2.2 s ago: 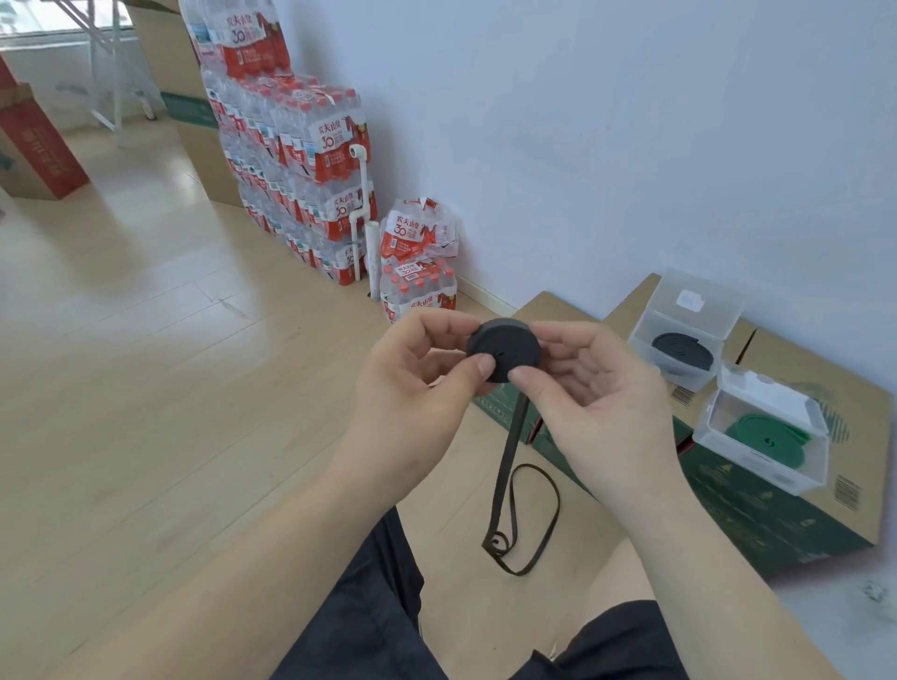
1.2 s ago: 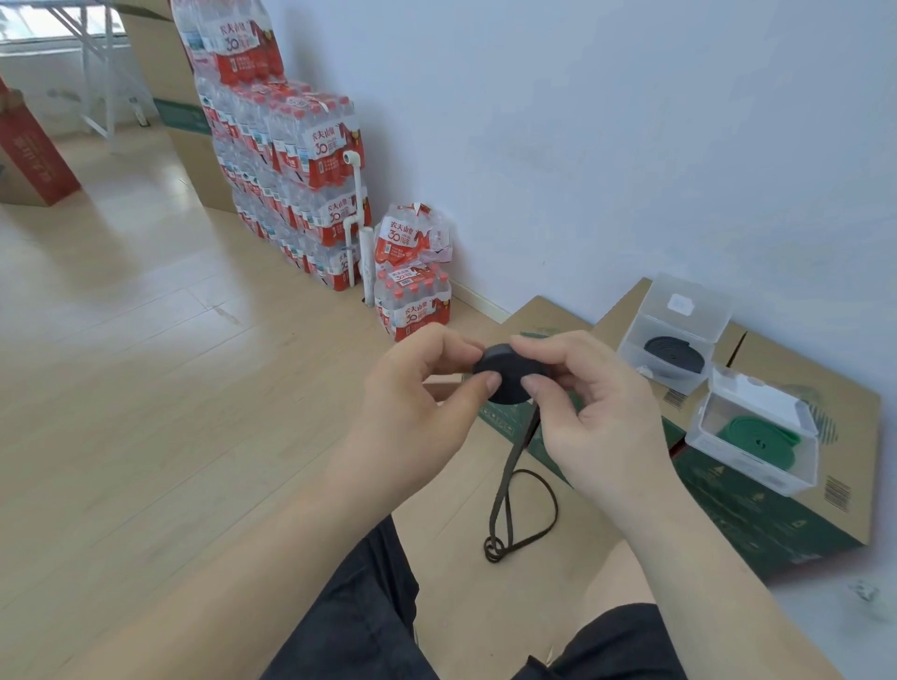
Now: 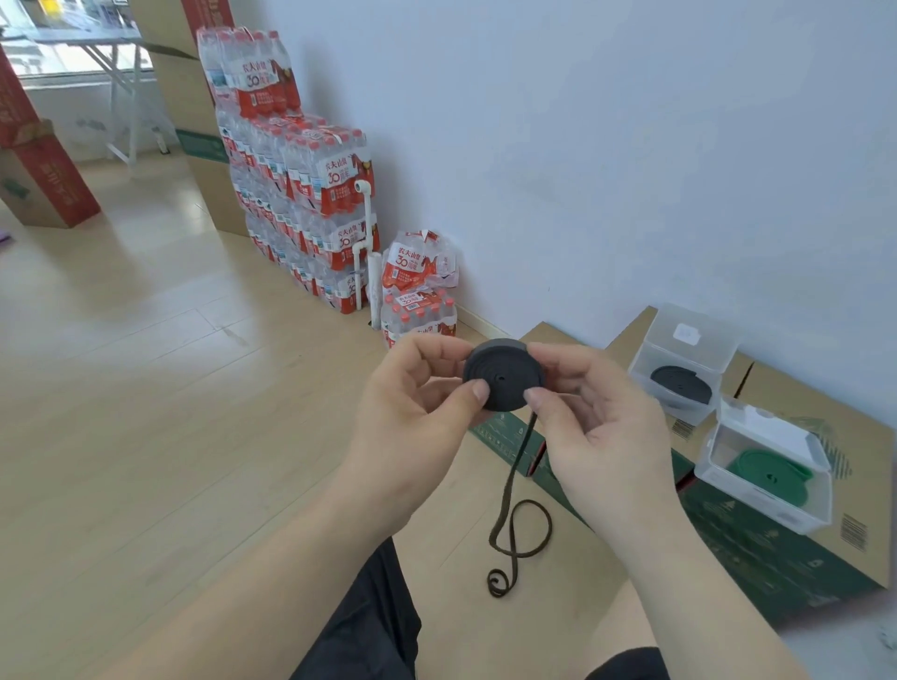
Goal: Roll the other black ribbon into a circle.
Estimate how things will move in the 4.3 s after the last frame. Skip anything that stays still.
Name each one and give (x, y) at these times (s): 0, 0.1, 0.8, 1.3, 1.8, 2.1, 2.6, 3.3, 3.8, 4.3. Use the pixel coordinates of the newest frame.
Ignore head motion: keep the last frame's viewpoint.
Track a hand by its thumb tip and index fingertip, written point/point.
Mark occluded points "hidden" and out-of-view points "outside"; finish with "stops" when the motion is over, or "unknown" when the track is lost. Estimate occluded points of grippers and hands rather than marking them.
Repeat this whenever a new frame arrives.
black ribbon roll: (503, 376) (512, 385) (510, 387) (504, 377) (499, 372) (503, 398) (501, 394) (498, 409) (501, 461) (531, 438)
left hand: (480, 387)/(474, 365) (483, 393)/(476, 374) (478, 395)/(484, 350) (481, 385)/(473, 362) (476, 385)/(465, 359) (476, 399)/(477, 349) (471, 395)/(471, 369) (479, 410)/(488, 366) (477, 459)/(485, 426) (503, 435)/(509, 407)
right hand: (531, 397)/(523, 358) (550, 394)/(515, 364) (551, 385)/(516, 358) (529, 392)/(523, 348) (525, 395)/(533, 352) (546, 395)/(505, 369) (538, 390)/(516, 369) (535, 404)/(502, 380) (537, 455)/(511, 424) (569, 439)/(556, 404)

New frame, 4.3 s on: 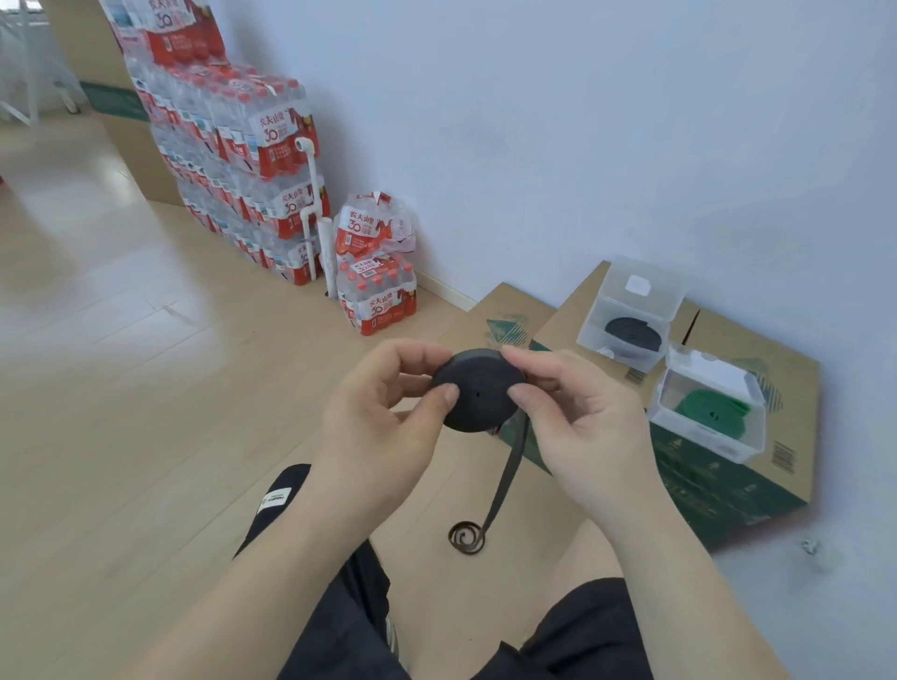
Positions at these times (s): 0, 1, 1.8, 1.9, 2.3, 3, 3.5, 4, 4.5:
black ribbon roll: (478, 391) (488, 359) (493, 367) (503, 373) (556, 334) (515, 367) (490, 360) (495, 382) (499, 389)
left hand: (450, 390)/(453, 360) (454, 367)/(453, 327) (470, 366)/(475, 318) (482, 359)/(512, 317) (526, 325)/(533, 293) (470, 375)/(478, 338) (451, 360)/(458, 333) (468, 364)/(497, 333) (475, 375)/(496, 333)
right hand: (518, 390)/(502, 354) (520, 367)/(512, 313) (538, 349)/(503, 326) (539, 345)/(513, 331) (594, 329)/(599, 296) (564, 365)/(543, 330) (533, 378)/(534, 333) (533, 363)/(524, 338) (533, 369)/(503, 353)

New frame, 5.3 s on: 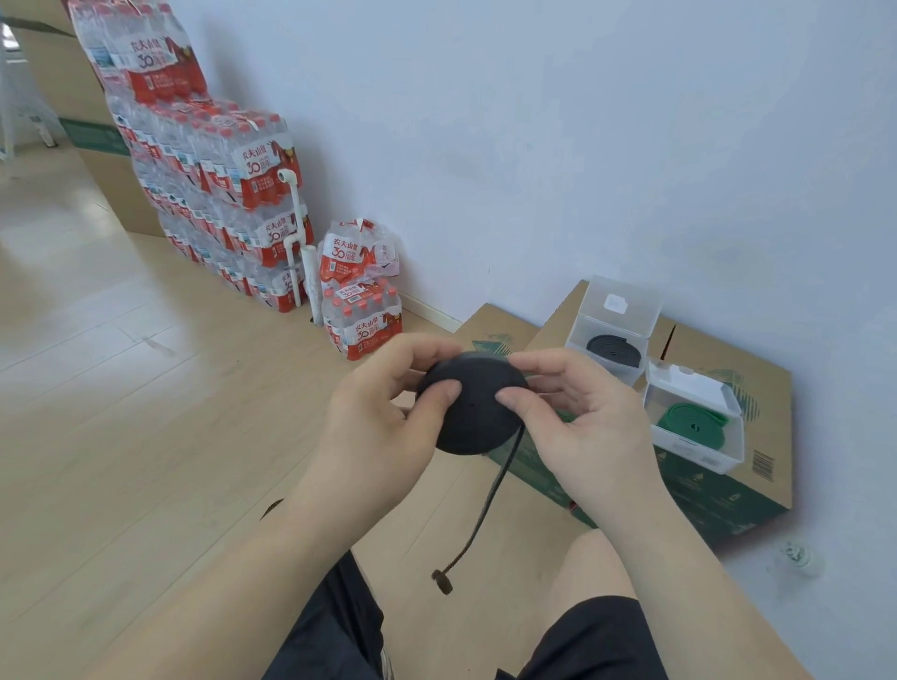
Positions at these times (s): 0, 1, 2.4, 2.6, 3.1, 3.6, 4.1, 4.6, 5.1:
black ribbon roll: (474, 404) (489, 410) (482, 411) (485, 423) (488, 422) (490, 396) (486, 432) (488, 425) (494, 402)
left hand: (449, 384)/(464, 355) (459, 391)/(491, 348) (442, 386)/(468, 357) (453, 404)/(476, 358) (461, 407)/(481, 355) (441, 389)/(448, 359) (459, 401)/(494, 373) (467, 402)/(486, 367) (454, 400)/(461, 354)
right hand: (506, 391)/(507, 366) (525, 375)/(495, 369) (517, 395)/(502, 372) (517, 394)/(489, 386) (530, 393)/(495, 382) (537, 384)/(514, 360) (509, 404)/(489, 391) (515, 394)/(497, 383) (534, 379)/(496, 350)

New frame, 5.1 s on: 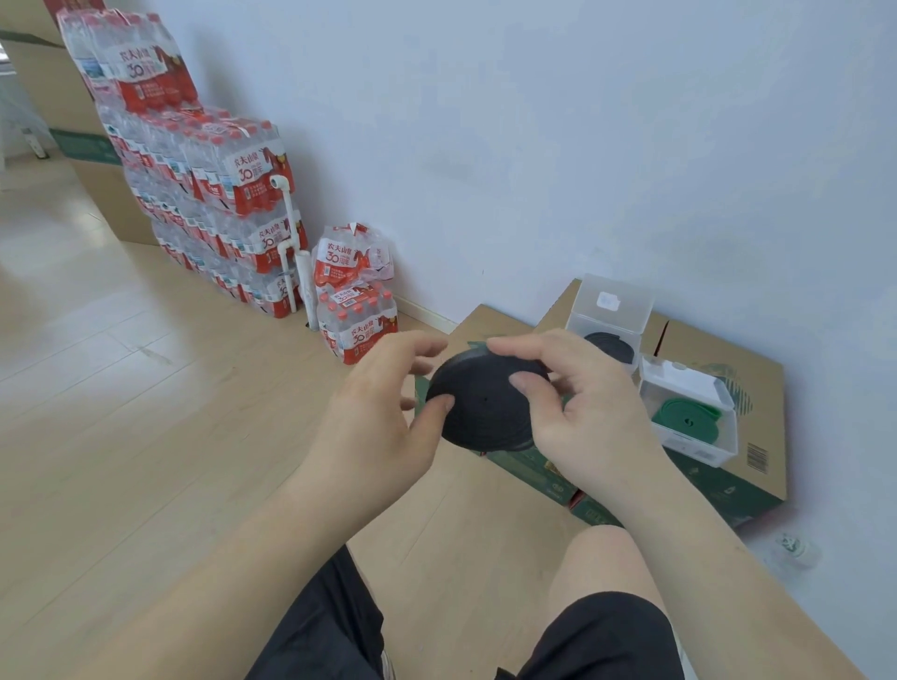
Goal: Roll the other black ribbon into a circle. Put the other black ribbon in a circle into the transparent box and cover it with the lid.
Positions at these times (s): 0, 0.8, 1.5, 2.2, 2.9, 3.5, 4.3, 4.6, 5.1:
black ribbon roll: (485, 400) (474, 423) (475, 421) (541, 387) (613, 349) (612, 327) (597, 327) stops
left hand: (445, 399)/(451, 353) (451, 387)/(469, 350) (450, 382)/(472, 346) (507, 354)/(527, 330) (583, 331)/(598, 314) (593, 318)/(595, 313) (583, 352)/(592, 319) stops
right hand: (523, 375)/(485, 348) (501, 383)/(488, 363) (498, 384)/(503, 372) (582, 370)/(574, 343) (639, 358)/(650, 345) (630, 332)/(636, 321) (615, 327)/(616, 324) (615, 318)/(615, 321) (610, 324)/(603, 325)

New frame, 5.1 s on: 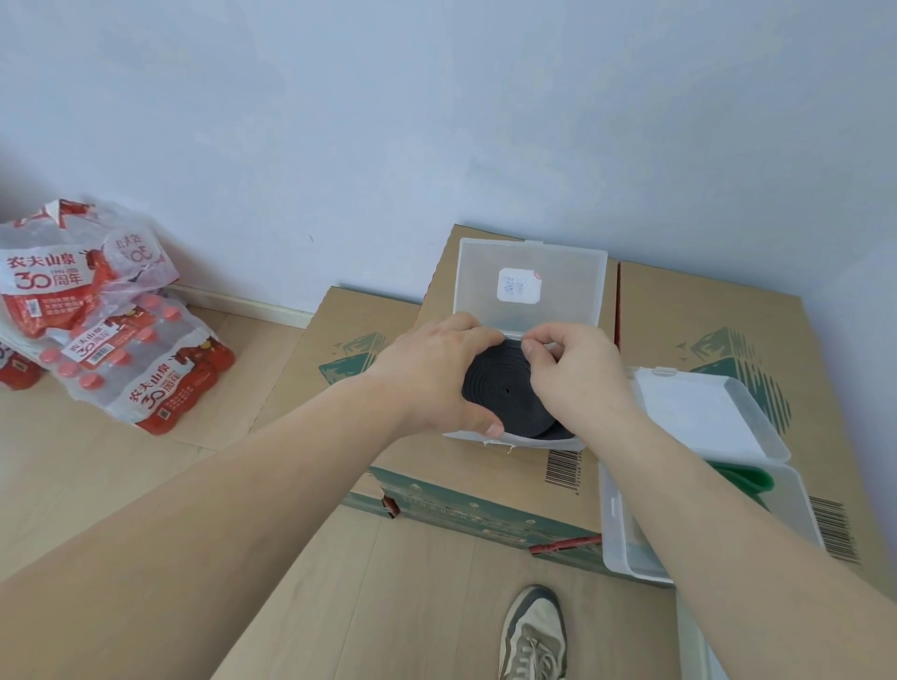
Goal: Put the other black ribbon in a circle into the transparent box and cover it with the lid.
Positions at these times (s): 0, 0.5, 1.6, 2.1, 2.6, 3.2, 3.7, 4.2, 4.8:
black ribbon roll: (507, 388) (501, 395) (508, 400) (512, 402) (505, 396) (504, 413) (495, 408) (509, 383) (498, 381)
transparent lidded box labeled black: (524, 358) (524, 358) (524, 358) (524, 358) (522, 371) (514, 396) (512, 412) (517, 389) (510, 386)
left hand: (501, 428)/(503, 334) (502, 436)/(505, 354) (489, 432)/(507, 359) (493, 433)/(502, 351) (442, 353)/(428, 312) (506, 445)/(494, 399) (491, 414)/(485, 357) (498, 357)/(487, 336) (464, 354)/(462, 330)
right hand: (531, 341)/(518, 350) (535, 354)/(515, 356) (513, 435)/(516, 379) (542, 359)/(564, 313) (534, 326)/(591, 261) (523, 459)/(531, 349) (519, 428)/(516, 345) (523, 370)/(519, 336) (527, 361)/(524, 331)

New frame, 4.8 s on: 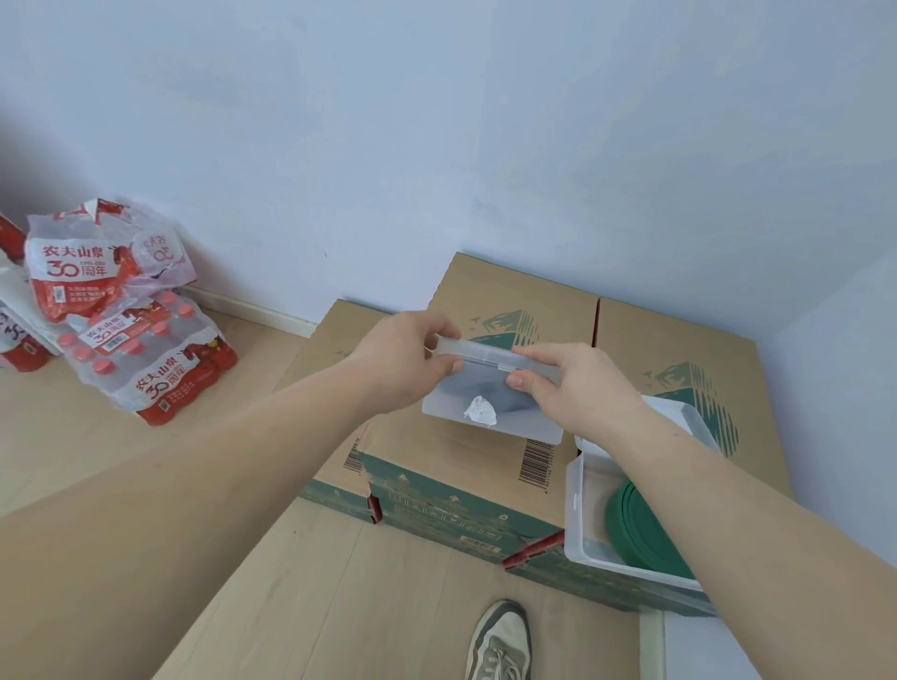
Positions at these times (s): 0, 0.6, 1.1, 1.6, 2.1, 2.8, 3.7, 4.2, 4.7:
black ribbon roll: (485, 384) (483, 385) (505, 396) (505, 413) (483, 401) stops
transparent lidded box labeled black: (495, 388) (494, 389) (512, 399) (509, 407) (484, 406) stops
white-lidded plastic box labeled green: (652, 502) (652, 502) (652, 502) (652, 502) (652, 502) (685, 493) (683, 478) (673, 470) (655, 455)
left hand: (458, 358)/(457, 338) (446, 351)/(448, 336) (488, 372)/(505, 346) (489, 400)/(497, 379) (465, 423)/(465, 421) (608, 554)/(620, 473) (609, 530)/(622, 499) (567, 479)/(562, 447) (518, 478)/(521, 417)
right hand: (510, 368)/(510, 344) (510, 368)/(508, 345) (550, 394)/(543, 360) (560, 417)/(547, 395) (546, 448)/(548, 413) (703, 464)/(766, 395) (657, 507)/(650, 453) (656, 497)/(647, 448) (620, 493)/(625, 430)

